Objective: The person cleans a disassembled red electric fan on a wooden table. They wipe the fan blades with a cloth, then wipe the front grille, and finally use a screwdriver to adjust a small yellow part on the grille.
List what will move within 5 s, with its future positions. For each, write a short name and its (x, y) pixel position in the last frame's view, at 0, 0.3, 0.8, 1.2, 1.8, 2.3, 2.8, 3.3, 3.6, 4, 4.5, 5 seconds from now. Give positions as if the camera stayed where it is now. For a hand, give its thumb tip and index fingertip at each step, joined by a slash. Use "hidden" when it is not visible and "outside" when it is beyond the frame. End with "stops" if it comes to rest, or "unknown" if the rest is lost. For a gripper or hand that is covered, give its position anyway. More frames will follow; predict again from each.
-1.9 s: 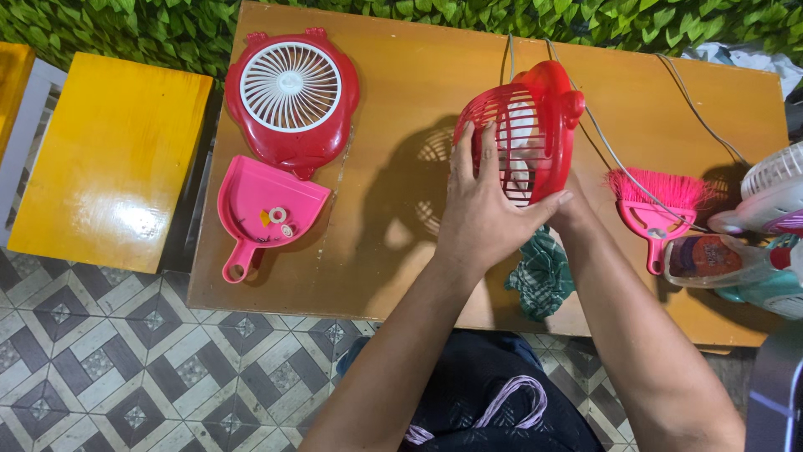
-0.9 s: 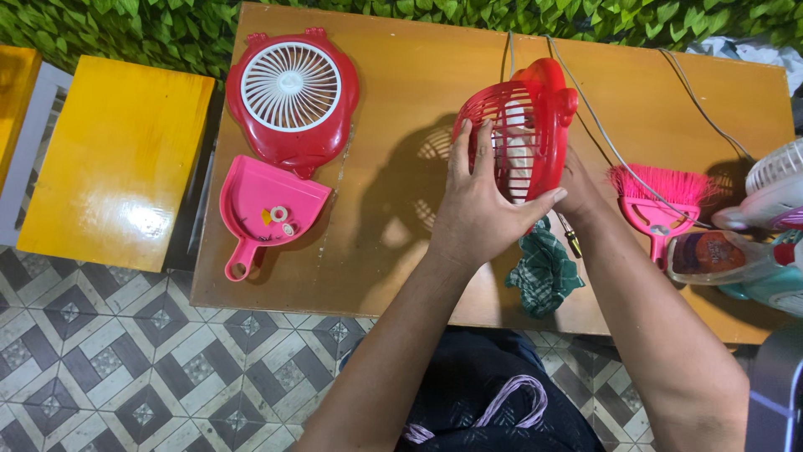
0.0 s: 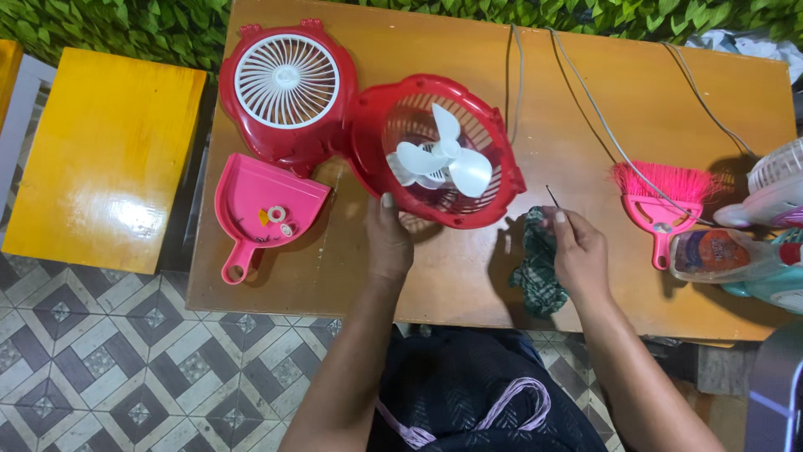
red fan body with white blades: (437, 151) (452, 162) (475, 157) (489, 155) (517, 129) (546, 117) stops
red and white front fan grille: (287, 93) (287, 93) (287, 93) (287, 93) (287, 93) (287, 93) (295, 85) (301, 82) (292, 57) (302, 97) (422, 252) (453, 239)
green checked cloth: (537, 266) (536, 258) (542, 247) (553, 241) (558, 242) (556, 239) (556, 240) (556, 241) (558, 242) (556, 240) (550, 230) (544, 242)
left hand: (387, 191)/(395, 166) (403, 209)/(427, 197) (430, 214)/(437, 205) (424, 218)/(420, 220) (473, 164)/(479, 163) (454, 160)/(447, 173) (356, 158)/(293, 117) (324, 145)/(314, 108) (293, 104)/(285, 58) (234, 145)/(222, 109) (352, 273)/(354, 262) (388, 247)/(393, 243)
right hand: (558, 215)/(544, 212) (540, 254)/(541, 238) (545, 246)/(548, 229) (539, 258)/(564, 225) (534, 269)/(569, 235) (531, 268)/(564, 234) (532, 270)/(566, 236) (533, 268)/(565, 235) (534, 270)/(568, 236) (533, 269)/(567, 234) (535, 262)/(549, 230) (533, 270)/(550, 235)

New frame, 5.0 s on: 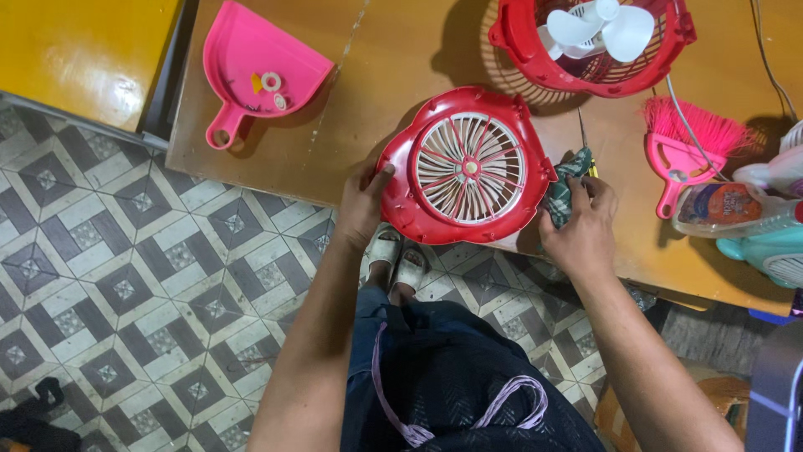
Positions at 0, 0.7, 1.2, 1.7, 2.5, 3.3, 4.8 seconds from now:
red and white front fan grille: (465, 167) (466, 169) (464, 174) (456, 186) (461, 176) (457, 162) (462, 159)
green checked cloth: (566, 183) (581, 185) (527, 125) (443, 127) (384, 186) (422, 225) (472, 232)
left hand: (391, 167)/(396, 164) (391, 180)/(396, 179) (391, 181)/(395, 167) (389, 182)/(398, 167) (367, 182)/(379, 181) (365, 175)/(378, 175) (401, 188)/(391, 198)
right hand: (545, 213)/(573, 177) (569, 209)/(594, 175) (523, 150)/(526, 121) (462, 144)/(454, 131) (393, 212)/(370, 165) (443, 259)/(428, 220) (487, 257)/(480, 218)

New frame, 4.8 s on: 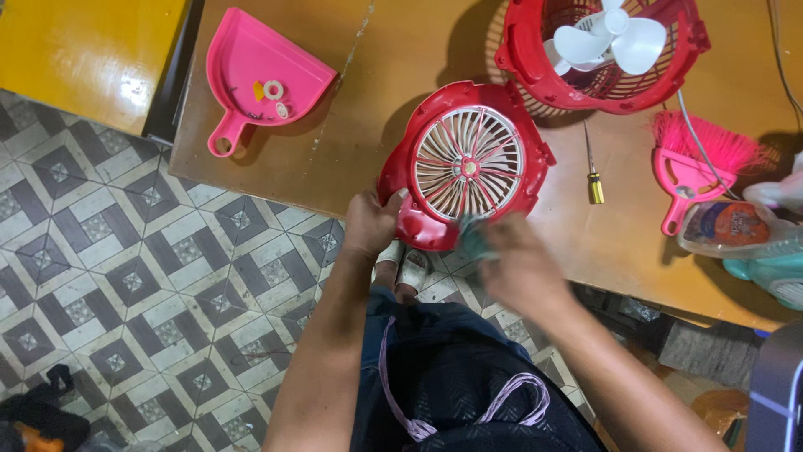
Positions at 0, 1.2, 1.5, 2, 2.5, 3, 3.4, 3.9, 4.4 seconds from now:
red and white front fan grille: (465, 166) (461, 177) (460, 177) (465, 182) (463, 180) (466, 173) stops
green checked cloth: (473, 239) (537, 153) (531, 159) (527, 216) (519, 136) (453, 186) (427, 155) (394, 190) (430, 159)
left hand: (404, 193)/(393, 202) (402, 194)/(394, 182) (402, 193)/(395, 180) (402, 194)/(398, 188) (402, 195)/(396, 187) (402, 193)/(397, 185) (387, 181)/(393, 193) (369, 171)/(387, 204) (377, 175)/(386, 193)
right hand: (488, 265)/(481, 226) (547, 193)/(536, 158) (534, 198)/(527, 174) (534, 242)/(523, 218) (521, 177)/(522, 155) (470, 236)/(450, 195) (436, 203)/(427, 162) (400, 225)/(385, 185) (446, 196)/(435, 164)

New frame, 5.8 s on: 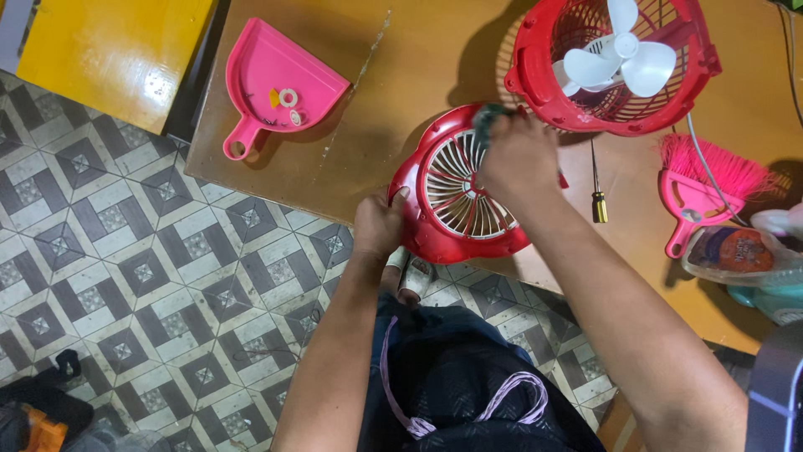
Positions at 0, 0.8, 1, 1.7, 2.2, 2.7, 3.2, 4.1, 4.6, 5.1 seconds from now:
green checked cloth: (491, 122) (529, 205) (514, 227) (552, 175) (512, 238) (458, 247) (448, 249) (413, 200) (416, 220) (428, 223)
left hand: (406, 190)/(405, 192) (403, 186)/(399, 186) (404, 187)/(400, 189) (408, 191)/(402, 191) (409, 190)/(406, 194) (408, 191)/(405, 197) (408, 191)/(404, 197) (395, 183)/(399, 208) (394, 185)/(397, 198) (394, 181)/(397, 195)
right hand: (499, 154)/(505, 131) (525, 236)/(533, 215) (522, 254)/(520, 234) (555, 213)/(557, 179) (517, 264)/(515, 246) (485, 270)/(476, 255) (455, 274)/(457, 263) (420, 252)/(415, 246) (436, 264)/(423, 244) (453, 254)/(438, 230)

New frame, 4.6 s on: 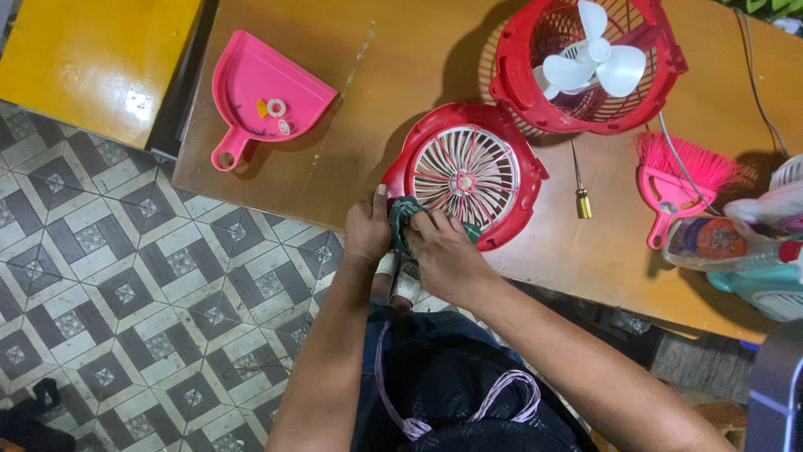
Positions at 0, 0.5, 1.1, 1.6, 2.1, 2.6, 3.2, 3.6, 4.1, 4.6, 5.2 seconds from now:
green checked cloth: (405, 217) (416, 220) (400, 192) (433, 142) (410, 154) (484, 119) (508, 172) (465, 201) (445, 211) (432, 139) (423, 157)
left hand: (382, 185)/(386, 198) (382, 181)/(386, 195) (374, 177)/(387, 207) (383, 181)/(387, 196) (380, 178)/(386, 195) (378, 173)/(384, 194) (374, 175)/(377, 177) (377, 170)/(382, 185) (380, 171)/(381, 189) (380, 174)/(385, 182) (376, 176)/(386, 192)
right hand: (427, 259)/(413, 241) (443, 249)/(427, 226) (413, 242)/(406, 231) (453, 179)/(445, 135) (426, 198)/(410, 166) (492, 159)/(486, 130) (502, 209)/(501, 179) (476, 226)/(465, 206) (454, 242)/(446, 224) (430, 181)/(425, 145) (406, 200)/(405, 167)

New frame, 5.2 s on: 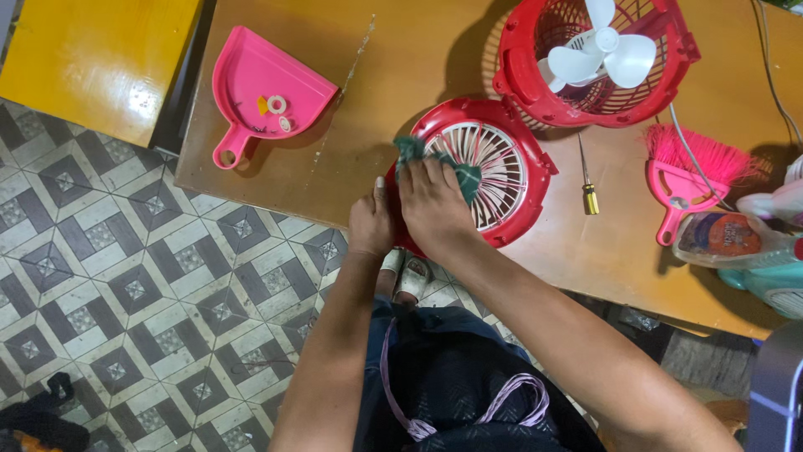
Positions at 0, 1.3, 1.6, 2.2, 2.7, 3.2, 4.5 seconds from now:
red and white front fan grille: (470, 176) (485, 242) (568, 242) (638, 61) (482, 216) (476, 172) (480, 178)
green checked cloth: (427, 159) (643, 244) stops
left hand: (380, 179)/(390, 194) (381, 230)/(395, 261) (453, 242)/(465, 271) (489, 88)/(492, 131) (389, 201)/(389, 175) (391, 167)/(390, 145) (315, 178)/(316, 172)
right hand: (411, 202)/(409, 169) (605, 228)/(612, 181) (676, 217)/(633, 168) (734, 69)/(740, 40) (543, 222)/(570, 163) (545, 193)/(565, 151) (549, 206)/(558, 194)

